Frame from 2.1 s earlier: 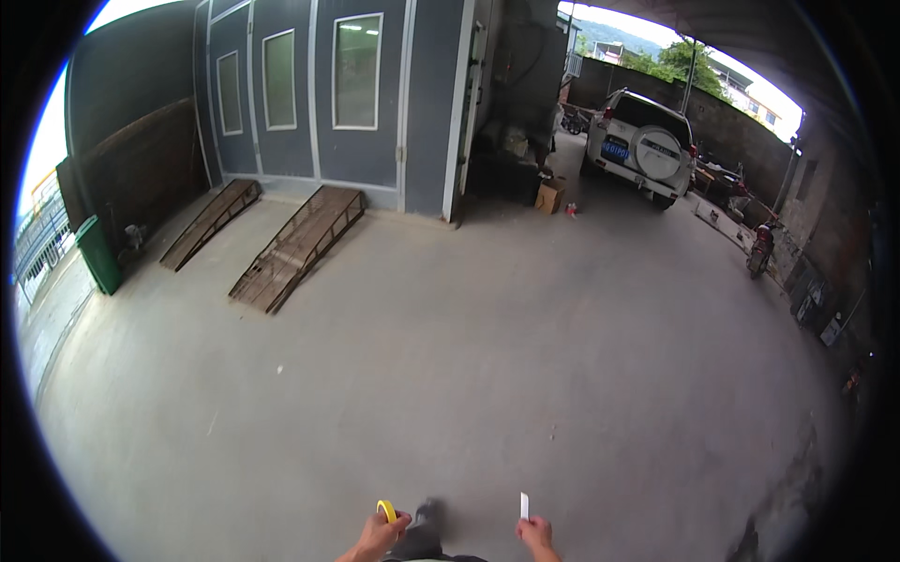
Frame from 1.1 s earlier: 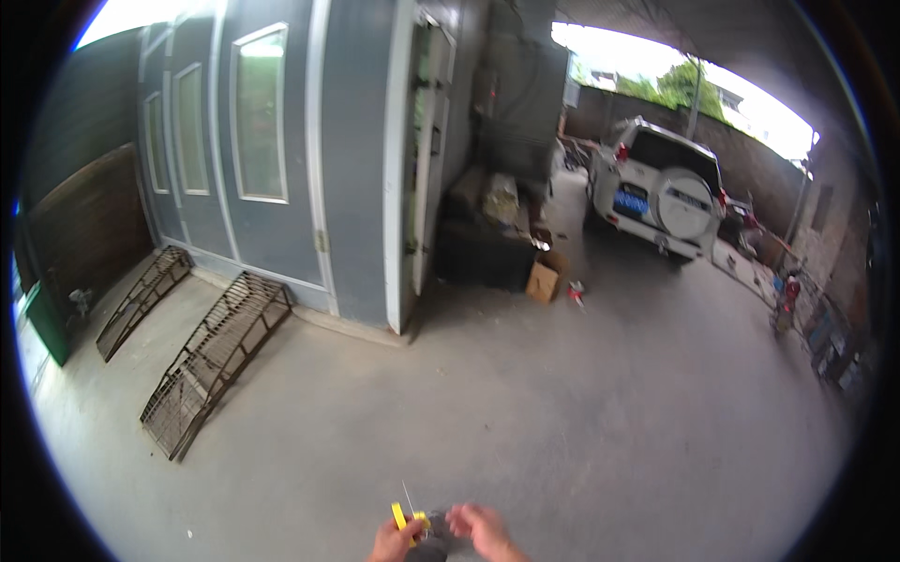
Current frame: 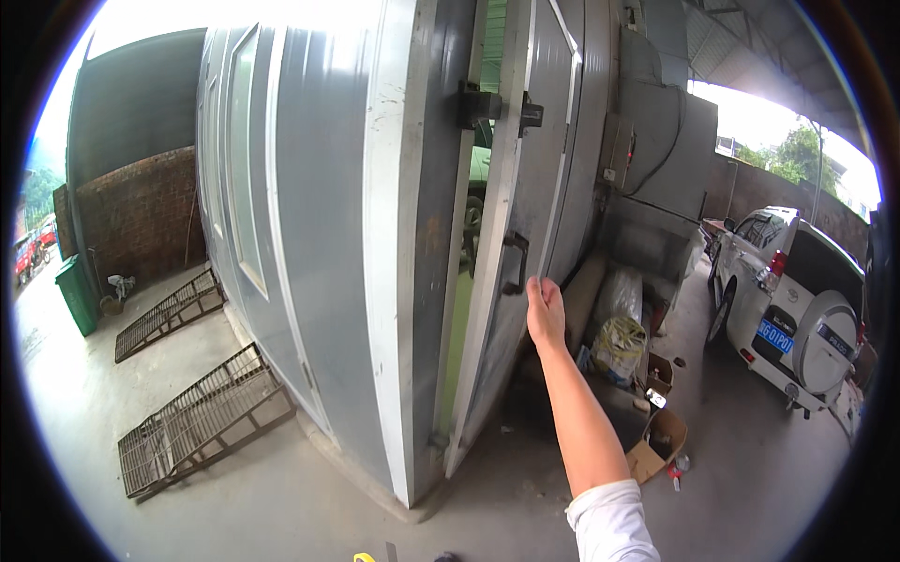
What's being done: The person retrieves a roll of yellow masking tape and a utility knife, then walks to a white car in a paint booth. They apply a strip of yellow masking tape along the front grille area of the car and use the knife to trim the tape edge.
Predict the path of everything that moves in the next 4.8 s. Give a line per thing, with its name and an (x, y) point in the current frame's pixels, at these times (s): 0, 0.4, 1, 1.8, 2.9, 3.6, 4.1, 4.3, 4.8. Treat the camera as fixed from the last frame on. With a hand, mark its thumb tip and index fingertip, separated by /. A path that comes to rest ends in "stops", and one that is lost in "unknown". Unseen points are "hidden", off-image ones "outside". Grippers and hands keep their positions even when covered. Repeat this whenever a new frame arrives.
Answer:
yellow masking tape roll: (364, 558) (432, 479) (485, 341) (454, 224) hidden hidden (536, 216) (550, 198) (545, 210)
knife blade with yellow grip: (391, 552) (457, 473) (502, 335) (465, 226) (547, 205) (567, 190) (579, 179) stops
left hand: outside (459, 486)/(451, 490) (499, 339)/(499, 344) (463, 222)/(463, 229) (480, 242)/(473, 245) (523, 218)/(518, 221) (541, 218)/(538, 219) (554, 200)/(552, 201) (551, 212)/(548, 213)
right hand: (533, 279)/(542, 281) (560, 269)/(549, 271) (631, 357)/(629, 367) (498, 282)/(497, 289) (543, 205)/(542, 206) (567, 191)/(566, 192) (579, 179)/(578, 180) (580, 177)/(580, 178) (585, 176)/(585, 176)

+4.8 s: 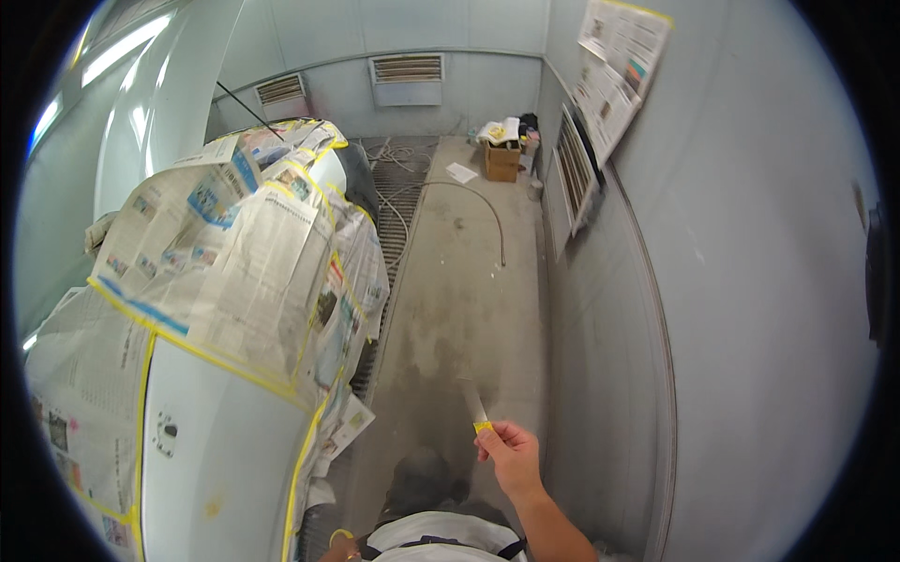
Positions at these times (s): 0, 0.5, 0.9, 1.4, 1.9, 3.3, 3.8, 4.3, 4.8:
yellow masking tape roll: (342, 538) (402, 298) (469, 175) (488, 131) (456, 109) (304, 101) (258, 111) (232, 126) (228, 157)
knife blade with yellow grip: (477, 409) (496, 209) (478, 166) (491, 121) (451, 102) (299, 101) (251, 113) (229, 129) (226, 161)
left hand: (363, 536)/(359, 539) (417, 300)/(407, 306) (480, 187)/(479, 182) (448, 163)/(442, 169) (402, 167)/(403, 177) (279, 153)/(281, 160) (255, 158)/(255, 162) (220, 162)/(220, 166) (221, 188)/(221, 192)
right hand: (482, 430)/(477, 430) (495, 217)/(493, 221) (478, 167)/(473, 171) (494, 124)/(491, 127) (454, 104)/(453, 106) (301, 100)/(301, 101) (254, 112)/(254, 113) (231, 127)/(231, 128) (228, 157)/(228, 157)

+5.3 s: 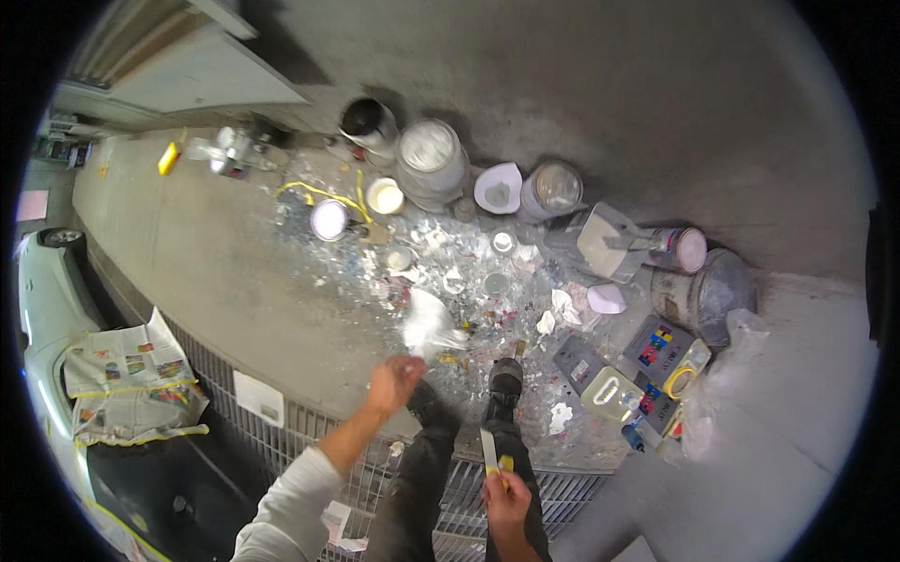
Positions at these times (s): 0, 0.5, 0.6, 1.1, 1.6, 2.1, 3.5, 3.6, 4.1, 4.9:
yellow masking tape roll: (505, 466) outside hidden hidden hidden hidden hidden hidden hidden hidden
knife blade with yellow grip: (489, 452) outside hidden hidden hidden hidden hidden hidden hidden hidden
white wiping cloth: (427, 325) outside outside hidden (47, 392) hidden (114, 487) (99, 451) (155, 493) (114, 367)
right hand: (489, 475)/(487, 473) outside unknown

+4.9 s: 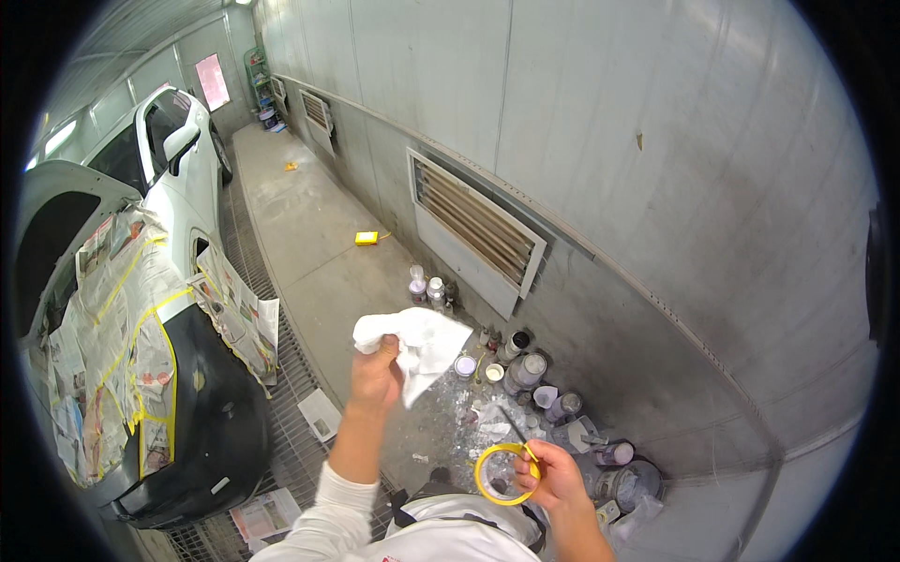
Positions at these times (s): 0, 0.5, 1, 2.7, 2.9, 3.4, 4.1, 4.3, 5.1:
yellow masking tape roll: (506, 473) (553, 494) (492, 451) hidden hidden (120, 534) (91, 490) (86, 491) hidden
knife blade with yellow grip: (516, 429) (557, 451) (480, 427) (180, 500) (185, 507) (186, 537) (155, 534) (142, 534) (116, 520)
white wiping cloth: (418, 344) (390, 496) (415, 316) (389, 355) (389, 355) (389, 355) hidden hidden hidden
left hand: (391, 338)/(397, 321) (383, 480)/(385, 479) (427, 404)/(438, 410) unknown
right hand: (532, 441)/(526, 454) (559, 468)/(551, 476) (483, 446)/(476, 451) (182, 515)/(184, 516) (185, 520)/(187, 520) (182, 546)/(185, 545) (151, 540)/(153, 540) (140, 541)/(141, 541) (117, 526)/(118, 526)

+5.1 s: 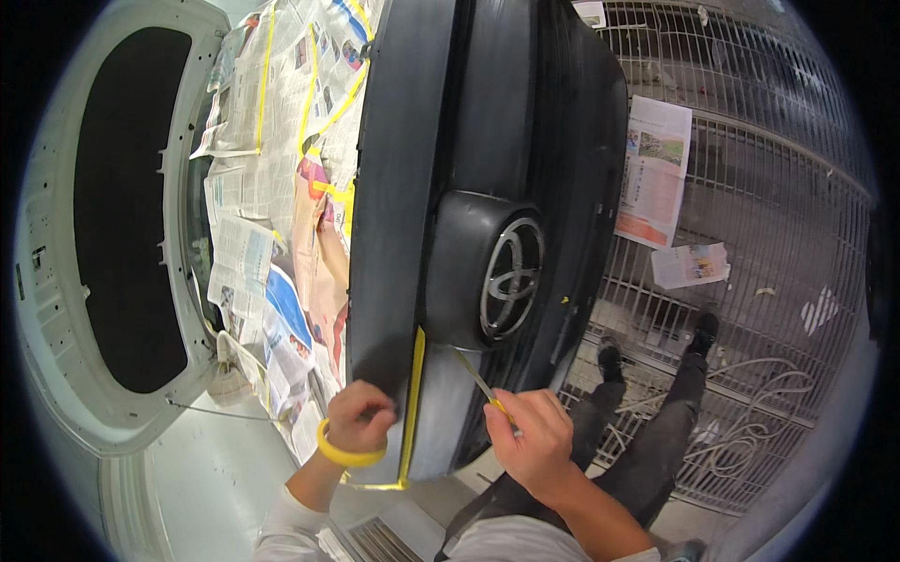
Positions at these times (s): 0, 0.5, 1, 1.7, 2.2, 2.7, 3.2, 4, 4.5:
yellow masking tape roll: (352, 444) (325, 411) stops
knife blade with yellow grip: (480, 382) (447, 363) stops
left hand: (388, 410)/(384, 408) (347, 401)/(351, 396) (344, 393)/(352, 390) stops
right hand: (492, 410)/(497, 395) (461, 389)/(465, 379) stops

